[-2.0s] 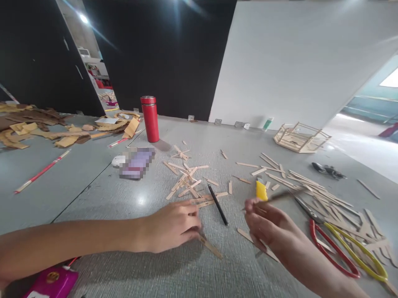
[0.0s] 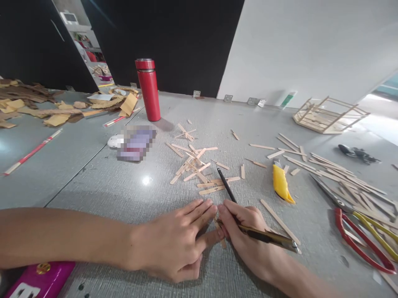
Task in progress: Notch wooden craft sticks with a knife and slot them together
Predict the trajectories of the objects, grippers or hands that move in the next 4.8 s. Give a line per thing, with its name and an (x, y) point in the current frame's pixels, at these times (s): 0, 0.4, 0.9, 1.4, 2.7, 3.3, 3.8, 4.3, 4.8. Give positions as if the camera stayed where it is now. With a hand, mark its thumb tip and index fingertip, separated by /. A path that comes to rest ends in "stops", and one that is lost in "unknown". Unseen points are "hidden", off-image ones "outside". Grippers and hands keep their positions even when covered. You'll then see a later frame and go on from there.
slim gold and black craft knife: (261, 235) (265, 230) (263, 238) (265, 235) (259, 220) (254, 217) (259, 218) (253, 213) (252, 215)
left hand: (203, 260)/(219, 228) (204, 261)/(226, 229) (203, 260)/(225, 231) (203, 260)/(226, 231) (197, 250)/(224, 236) stops
right hand: (218, 209)/(229, 231) (220, 205)/(232, 231) (218, 209)/(233, 231) (221, 206)/(233, 230) (217, 203)/(233, 224) (214, 203)/(229, 227) (214, 206)/(233, 226) (214, 201)/(228, 227) (213, 204)/(225, 222)

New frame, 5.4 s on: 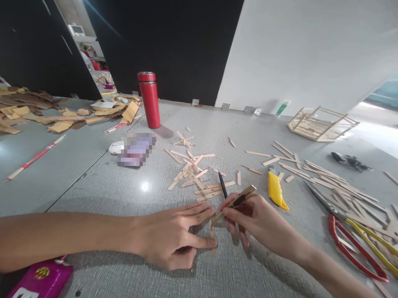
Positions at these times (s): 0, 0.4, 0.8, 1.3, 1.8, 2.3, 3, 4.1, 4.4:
slim gold and black craft knife: (234, 204) (227, 201) (223, 198) (224, 199) (222, 199) (224, 198) (221, 201) (223, 201) (236, 194)
notched wooden craft stick: (213, 234) (212, 233) (213, 234) (213, 235) (213, 235) (213, 234) (214, 236) (214, 236) (204, 247)
left hand: (191, 252)/(218, 244) (192, 251)/(219, 242) (193, 255)/(219, 243) (193, 253)/(219, 243) (192, 252)/(219, 244) (191, 253)/(220, 243) (191, 253)/(220, 244) (191, 253)/(219, 244) (197, 237)/(209, 237)
right hand: (219, 206)/(224, 214) (216, 205)/(218, 214) (216, 201)/(223, 214) (219, 200)/(222, 213) (215, 202)/(221, 216) (216, 202)/(220, 215) (214, 203)/(219, 215) (216, 203)/(221, 215) (226, 194)/(225, 207)

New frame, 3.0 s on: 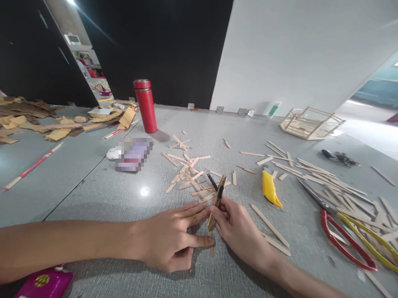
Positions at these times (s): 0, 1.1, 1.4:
slim gold and black craft knife: (217, 200) (219, 201) (231, 193)
notched wooden craft stick: (211, 235) (211, 235) (201, 246)
left hand: (190, 253)/(217, 243) (189, 253)/(216, 243) (195, 236)/(207, 236)
right hand: (210, 203)/(215, 215) (212, 202)/(217, 214) (220, 194)/(221, 206)

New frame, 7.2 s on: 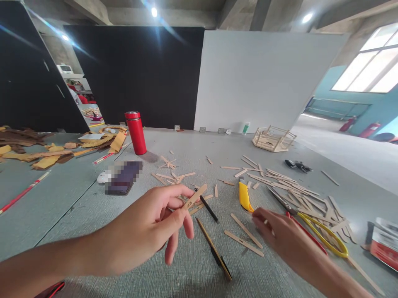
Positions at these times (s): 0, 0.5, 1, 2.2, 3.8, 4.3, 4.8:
notched wooden craft stick: (193, 199) (179, 182) (183, 183) (208, 212) (204, 213) (204, 212) (202, 199)
short wooden craft stick: hidden (198, 187) hidden hidden hidden hidden (207, 214)
left hand: (191, 207)/(198, 207) (170, 189)/(181, 194) (182, 189)/(188, 195) (201, 223)/(216, 209) (206, 231)/(221, 224) (204, 228)/(219, 229) (195, 217)/(212, 209)
right hand: (255, 217)/(256, 225) (242, 217)/(227, 214) (197, 191)/(197, 182) unknown

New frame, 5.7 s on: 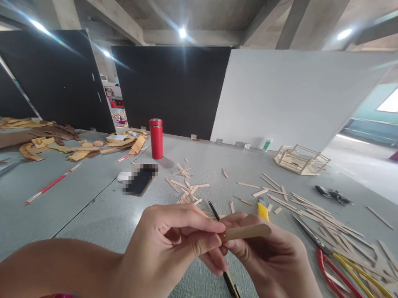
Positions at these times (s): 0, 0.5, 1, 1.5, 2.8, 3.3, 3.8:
notched wooden craft stick: (239, 233) (238, 225) (226, 215) (228, 226) (231, 235) (228, 235) (223, 231)
short wooden craft stick: hidden hidden (231, 239) (246, 236) hidden hidden hidden
left hand: (225, 236)/(232, 236) (227, 245)/(230, 228) (226, 225)/(234, 216) (228, 241)/(239, 237) (232, 253)/(244, 244) (227, 256)/(240, 277) (228, 248)/(236, 275)
right hand: (221, 241)/(223, 249) (226, 231)/(227, 242) (233, 233)/(229, 229) (236, 233)/(231, 238) unknown

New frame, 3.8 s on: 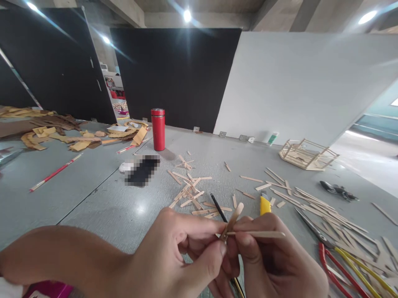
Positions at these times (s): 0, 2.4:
notched wooden craft stick: (231, 223) (239, 225)
left hand: (237, 241)/(243, 268) (239, 246)/(238, 238)

